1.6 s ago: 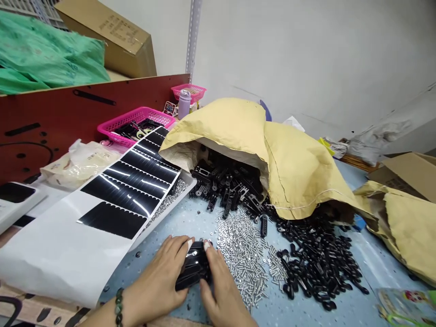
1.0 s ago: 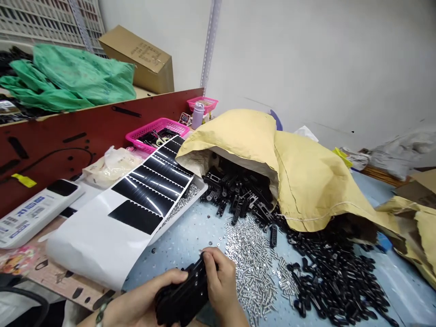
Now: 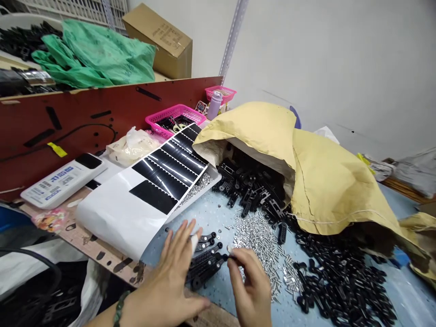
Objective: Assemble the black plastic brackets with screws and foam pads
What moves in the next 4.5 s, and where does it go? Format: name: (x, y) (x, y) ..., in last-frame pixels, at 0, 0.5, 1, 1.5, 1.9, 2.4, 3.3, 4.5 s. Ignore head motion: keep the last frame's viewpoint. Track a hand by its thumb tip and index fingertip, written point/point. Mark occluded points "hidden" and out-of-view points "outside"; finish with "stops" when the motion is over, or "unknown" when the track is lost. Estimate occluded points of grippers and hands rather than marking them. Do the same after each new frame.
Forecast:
bunch of black plastic brackets: (204, 261) (198, 249) stops
left hand: (199, 274)/(200, 226) (177, 295)/(202, 282) (183, 302)/(207, 278) (186, 301)/(204, 278) outside/(203, 273) (176, 289)/(189, 277) (140, 242)/(150, 215) (132, 189)/(141, 179)
right hand: (229, 262)/(224, 256) (214, 263)/(212, 267) (214, 265)/(216, 262) (211, 260)/(221, 250) (187, 321)/(173, 325) (205, 255)/(200, 261) (201, 242)/(208, 234) (167, 170)/(162, 181)

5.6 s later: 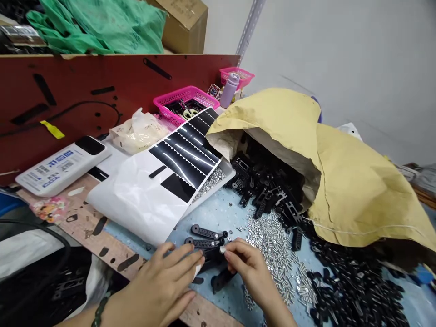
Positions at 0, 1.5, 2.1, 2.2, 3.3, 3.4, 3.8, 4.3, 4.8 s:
black foam strip: (210, 252) (202, 243) (197, 245) (198, 244) hidden hidden hidden hidden hidden
black foam strip: (157, 172) (157, 172) (157, 172) (157, 172) (157, 172) (157, 172) (175, 184) (203, 203) (206, 233)
left hand: (195, 283)/(208, 265) (181, 266)/(190, 234) (175, 267)/(195, 246) (176, 267)/(196, 246) unknown
right hand: (225, 248)/(222, 257) (215, 255)/(211, 256) (207, 238)/(203, 243) (208, 239)/(203, 242) (204, 225)/(210, 217) (193, 204)/(195, 201) (157, 165)/(156, 171) (204, 207)/(203, 194) (213, 226)/(211, 232)

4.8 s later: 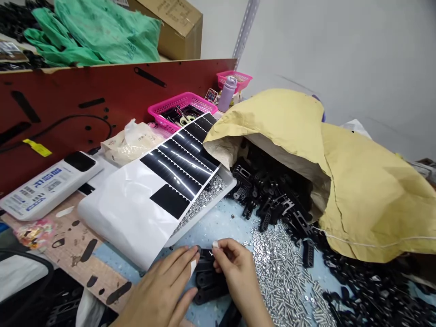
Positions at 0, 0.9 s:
left hand: (191, 287)/(203, 255) (204, 287)/(212, 248)
right hand: (213, 246)/(212, 252) (253, 297)/(248, 277)

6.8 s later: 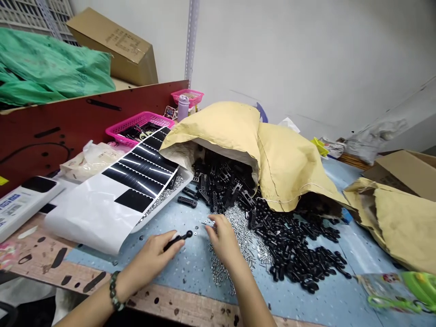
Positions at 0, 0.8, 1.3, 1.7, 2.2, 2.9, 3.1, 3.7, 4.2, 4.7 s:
black plastic bracket: (176, 241) (195, 243) (196, 238) (192, 238) (187, 255) (188, 252) stops
black plastic bracket: hidden hidden hidden hidden (212, 200) (202, 218) (212, 218) (210, 221) (195, 214) (204, 228)
left hand: (186, 242)/(178, 252) (196, 246)/(204, 232) (194, 238)/(195, 239) (193, 238)/(195, 239) (187, 253)/(195, 240) (207, 216)/(205, 221) (212, 223)/(211, 223) (210, 228)/(204, 230) (197, 217)/(199, 217) (200, 227)/(202, 232)
right hand: (207, 228)/(203, 223) (218, 233)/(212, 230) (210, 239)/(206, 232) (201, 245)/(197, 241) (215, 209)/(216, 202) (244, 208)/(241, 204) (225, 222)/(222, 219) (214, 223)/(213, 224) (207, 236)/(210, 236) (210, 235)/(207, 231)

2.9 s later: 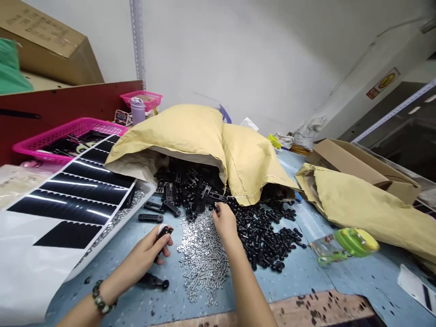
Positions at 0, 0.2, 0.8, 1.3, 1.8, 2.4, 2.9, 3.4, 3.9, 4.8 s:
black plastic bracket: (162, 238) (170, 236) (163, 241) (149, 235) (166, 246) (158, 258) stops
black plastic bracket: hidden hidden hidden hidden hidden (189, 215) (197, 232) (192, 228) (181, 225) (159, 225)
small black plastic end piece: hidden hidden hidden hidden hidden hidden hidden hidden (204, 218) (181, 224)
left hand: (172, 232)/(172, 237) (179, 238)/(179, 238) (176, 245)/(171, 249) (162, 236)/(165, 235) (168, 246)/(171, 250) (183, 230)/(185, 221) (190, 196)/(190, 202) (195, 236)/(192, 241) (192, 235)/(194, 233) (172, 226)/(167, 232)
right hand: (214, 212)/(212, 209) (194, 233)/(190, 230) (181, 239)/(179, 239) (178, 253)/(181, 251) (180, 251)/(177, 247) (204, 224)/(206, 220) (204, 236)/(205, 234) (216, 215)/(214, 216) (207, 218)/(207, 214) (182, 232)/(179, 229)

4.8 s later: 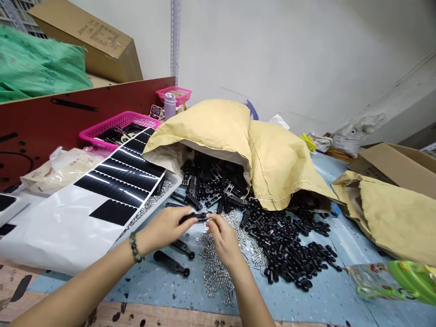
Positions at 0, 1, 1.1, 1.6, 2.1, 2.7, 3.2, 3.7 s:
black plastic bracket: (192, 218) (184, 240) (191, 243) stops
black plastic bracket: hidden (195, 217) (195, 220) (202, 218) (207, 221) (202, 222) (185, 210) (193, 230)
small black plastic end piece: (206, 218) (191, 250) (193, 251) (193, 251) hidden hidden hidden hidden
small black plastic end piece: hidden hidden hidden (251, 224) (222, 216) (214, 220) (198, 207) hidden
left hand: (197, 219)/(192, 223) (185, 235)/(189, 236) (188, 230)/(194, 222) (206, 220)/(204, 220) (212, 225)/(212, 224) (207, 223)/(198, 229) (191, 210)/(192, 210) (193, 228)/(191, 236)
right hand: (205, 225)/(202, 222) (206, 223)/(202, 212) (204, 222)/(198, 213) (256, 226)/(250, 220) (224, 217)/(223, 210) (215, 218)/(216, 219) (203, 229)/(204, 227) (200, 237)/(195, 236)

